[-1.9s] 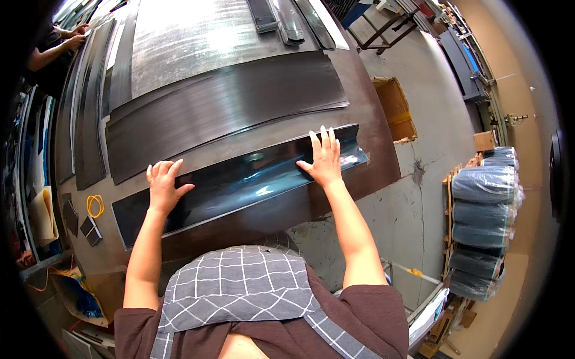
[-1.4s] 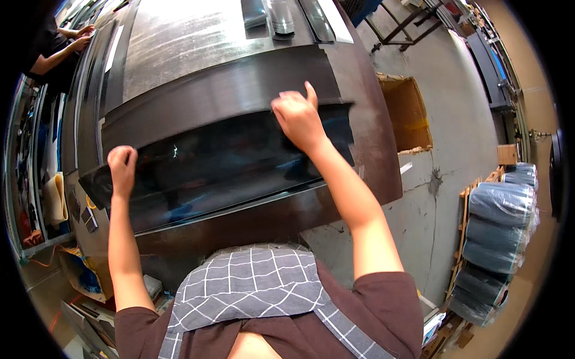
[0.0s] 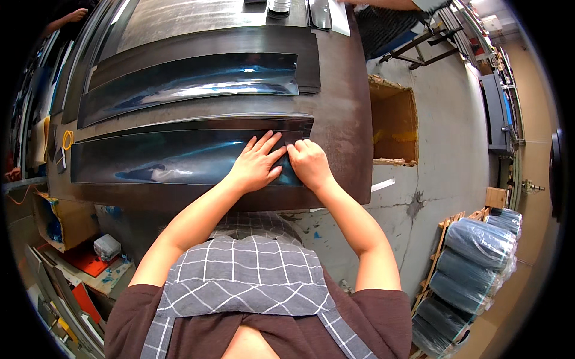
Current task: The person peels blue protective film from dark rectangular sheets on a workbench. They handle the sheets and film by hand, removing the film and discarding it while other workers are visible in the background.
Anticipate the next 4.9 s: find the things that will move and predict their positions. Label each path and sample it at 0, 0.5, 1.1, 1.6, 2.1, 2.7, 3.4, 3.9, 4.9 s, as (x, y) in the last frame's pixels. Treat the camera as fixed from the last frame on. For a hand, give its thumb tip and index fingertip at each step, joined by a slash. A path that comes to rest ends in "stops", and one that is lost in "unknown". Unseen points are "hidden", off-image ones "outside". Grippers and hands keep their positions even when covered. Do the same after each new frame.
bunch of blue protective film: (184, 159) (184, 159) (259, 171) (237, 163) (236, 162) (233, 159) (226, 161) stops
left hand: (279, 168)/(285, 148) (279, 168)/(284, 148) (276, 150)/(280, 143) (271, 161)/(287, 146) (274, 160)/(286, 148) (270, 146)/(281, 138) (267, 161)/(287, 150) stops
right hand: (294, 150)/(295, 149) (292, 149)/(293, 149) (296, 154)/(297, 153) (296, 144)/(295, 137) (298, 143)/(297, 139) (296, 150)/(293, 153) (296, 150)/(296, 146) (295, 154)/(297, 152) (306, 145)/(305, 141)

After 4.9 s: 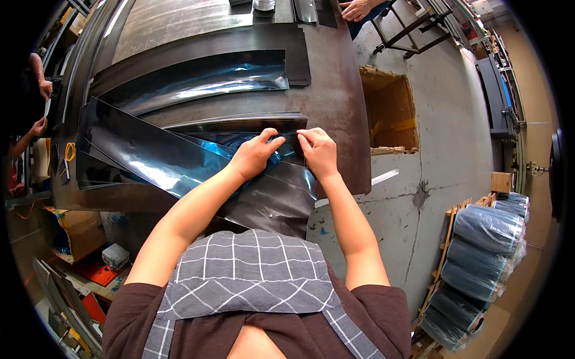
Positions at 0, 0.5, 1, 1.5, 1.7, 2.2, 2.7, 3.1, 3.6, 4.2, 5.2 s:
bundle of long dark sheets: (189, 163) (189, 165) (190, 166) (190, 160) (191, 163) (192, 163) (191, 165) (210, 165) (187, 156) (182, 161) (163, 137)
bunch of blue protective film: (225, 157) (225, 160) (225, 161) (226, 153) (225, 159) (225, 160) (245, 171) (226, 142) (182, 132) (61, 181) (75, 186)
left hand: (265, 153)/(282, 140) (267, 163)/(285, 147) (268, 164)/(285, 153) (266, 139)/(273, 124) (269, 154)/(281, 128) (268, 154)/(276, 128) (264, 142)/(265, 137) (227, 94)/(222, 101) (156, 99)/(150, 101) (43, 216)/(48, 205) (109, 202)/(118, 186)
right hand: (300, 137)/(299, 134) (297, 140)/(298, 139) (290, 154)/(291, 153) (296, 142)/(295, 140) (297, 133)/(297, 127) (295, 145)/(292, 141) (319, 142)/(326, 135) (336, 128)/(332, 130) (246, 171)/(266, 132) (199, 152)/(222, 114) (95, 156)/(89, 176)

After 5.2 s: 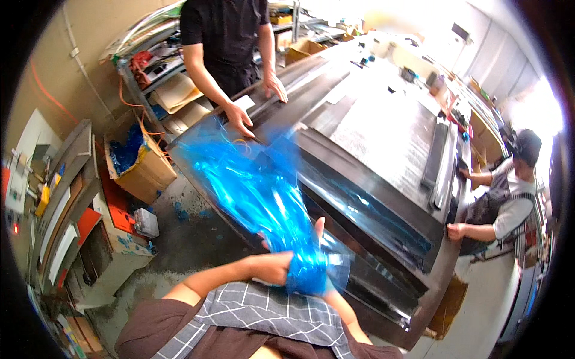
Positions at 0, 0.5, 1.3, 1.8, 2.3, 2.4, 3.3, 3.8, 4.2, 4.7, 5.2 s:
bundle of long dark sheets: (346, 265) (346, 265) (346, 265) (346, 265) (361, 274) (364, 276) (352, 282) (350, 284) (379, 222) (389, 221) (389, 221)
bunch of blue protective film: (265, 206) (222, 256) (79, 135) hidden hidden hidden hidden hidden hidden hidden hidden
left hand: (301, 259)/(311, 253) (243, 272)/(249, 253) (145, 269)/(150, 263) (233, 244)/(242, 236) (374, 258)/(384, 252) (372, 263)/(378, 257) (366, 283)/(373, 270) (352, 276)/(349, 267) (390, 217)/(392, 211) (360, 292)/(374, 285) (358, 293)/(358, 291)
right hand: (321, 221)/(289, 219) (244, 270)/(241, 247) (121, 202)/(119, 183) (312, 299)/(309, 301) (373, 300)/(357, 299) (368, 298)/(357, 296) (352, 309)/(351, 303) (359, 309)/(361, 303) (402, 258)/(390, 254) (411, 312)/(414, 315) (409, 309)/(410, 309)

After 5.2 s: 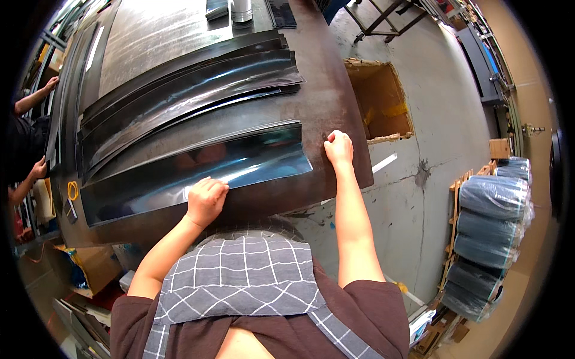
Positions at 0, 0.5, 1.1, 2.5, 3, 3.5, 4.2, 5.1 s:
stack of long dark sheets: (193, 172) (193, 172) (193, 172) (192, 184) (193, 185) (193, 186) (194, 191) (197, 190)
bunch of blue protective film: (193, 172) (193, 172) (193, 172) (222, 182) (225, 184) (229, 181) (223, 183) (232, 182)
small piece of tape: (327, 136) (293, 140) (287, 146) (293, 141) (285, 159) hidden hidden hidden
left hand: (227, 190)/(225, 189) (284, 169)/(283, 145) (295, 182)/(284, 157) (272, 166)/(282, 147) (276, 172)/(281, 158) (278, 174)/(276, 169) (275, 179)/(289, 162) (279, 168)/(284, 165)
right hand: (329, 141)/(331, 139) (298, 141)/(300, 139) (293, 153)/(291, 149) (297, 147)/(295, 142) (292, 160)/(293, 158) (292, 147)/(289, 150) (296, 159)/(296, 154) (295, 152)/(295, 152)

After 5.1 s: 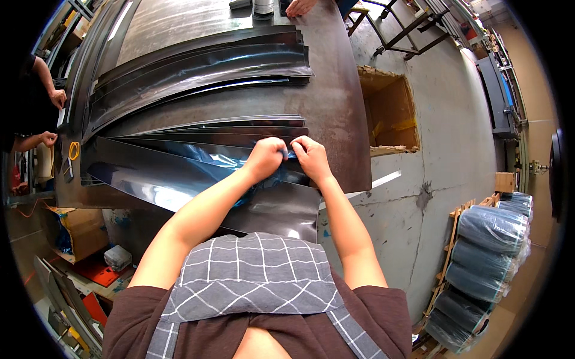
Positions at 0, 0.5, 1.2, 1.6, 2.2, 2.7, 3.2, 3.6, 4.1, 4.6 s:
bunch of blue protective film: (229, 166) (224, 169) (226, 168) (250, 168) (217, 170) (219, 167) (219, 168) (225, 176) stops
small piece of tape: hidden hidden hidden hidden (302, 164) (303, 164) (310, 148) (299, 151) stops
left hand: (276, 156)/(282, 154) (277, 160)/(286, 145) (280, 162)/(286, 145) (271, 134)/(272, 136) (269, 159)/(289, 145) (270, 161)/(294, 144) (270, 159)/(283, 145) (268, 179)/(287, 161) (272, 177)/(289, 160) (274, 177)/(287, 162)
right hand: (295, 143)/(295, 143) (299, 148)/(301, 144) (295, 159)/(296, 156) (298, 153)/(296, 156) (304, 166)/(302, 162) (306, 167)/(303, 165) (320, 150)/(314, 155) (302, 151)/(301, 149) (301, 159)/(304, 159) (300, 161)/(302, 162)

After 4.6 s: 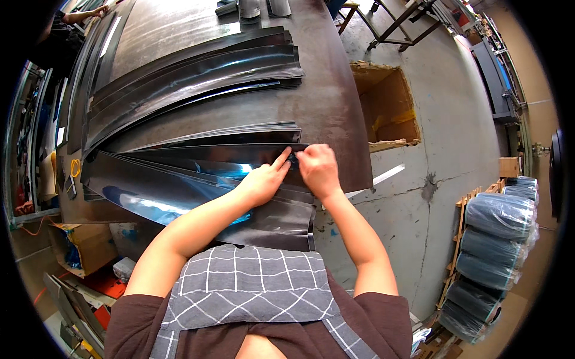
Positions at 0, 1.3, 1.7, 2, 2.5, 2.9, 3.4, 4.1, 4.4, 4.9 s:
stack of long dark sheets: (190, 181) (183, 174) (146, 183) (140, 185) (107, 184) stops
bunch of blue protective film: (225, 182) (166, 158) (95, 183) (147, 175) (29, 231) (157, 173) (139, 231) (70, 252) stops
small piece of tape: (296, 154) (327, 125) hidden hidden hidden hidden hidden hidden hidden hidden
left hand: (273, 181)/(285, 165) (106, 149)/(108, 140) (22, 188)/(25, 185) (71, 223)/(77, 219) unknown
right hand: (298, 164)/(299, 164) (253, 182)/(268, 140) (216, 164)/(227, 128) (192, 165)/(214, 129) (165, 164)/(177, 128) (79, 188)/(77, 215) (76, 253)/(68, 256) (123, 252)/(126, 248) (159, 244)/(164, 241) (218, 226)/(222, 225)

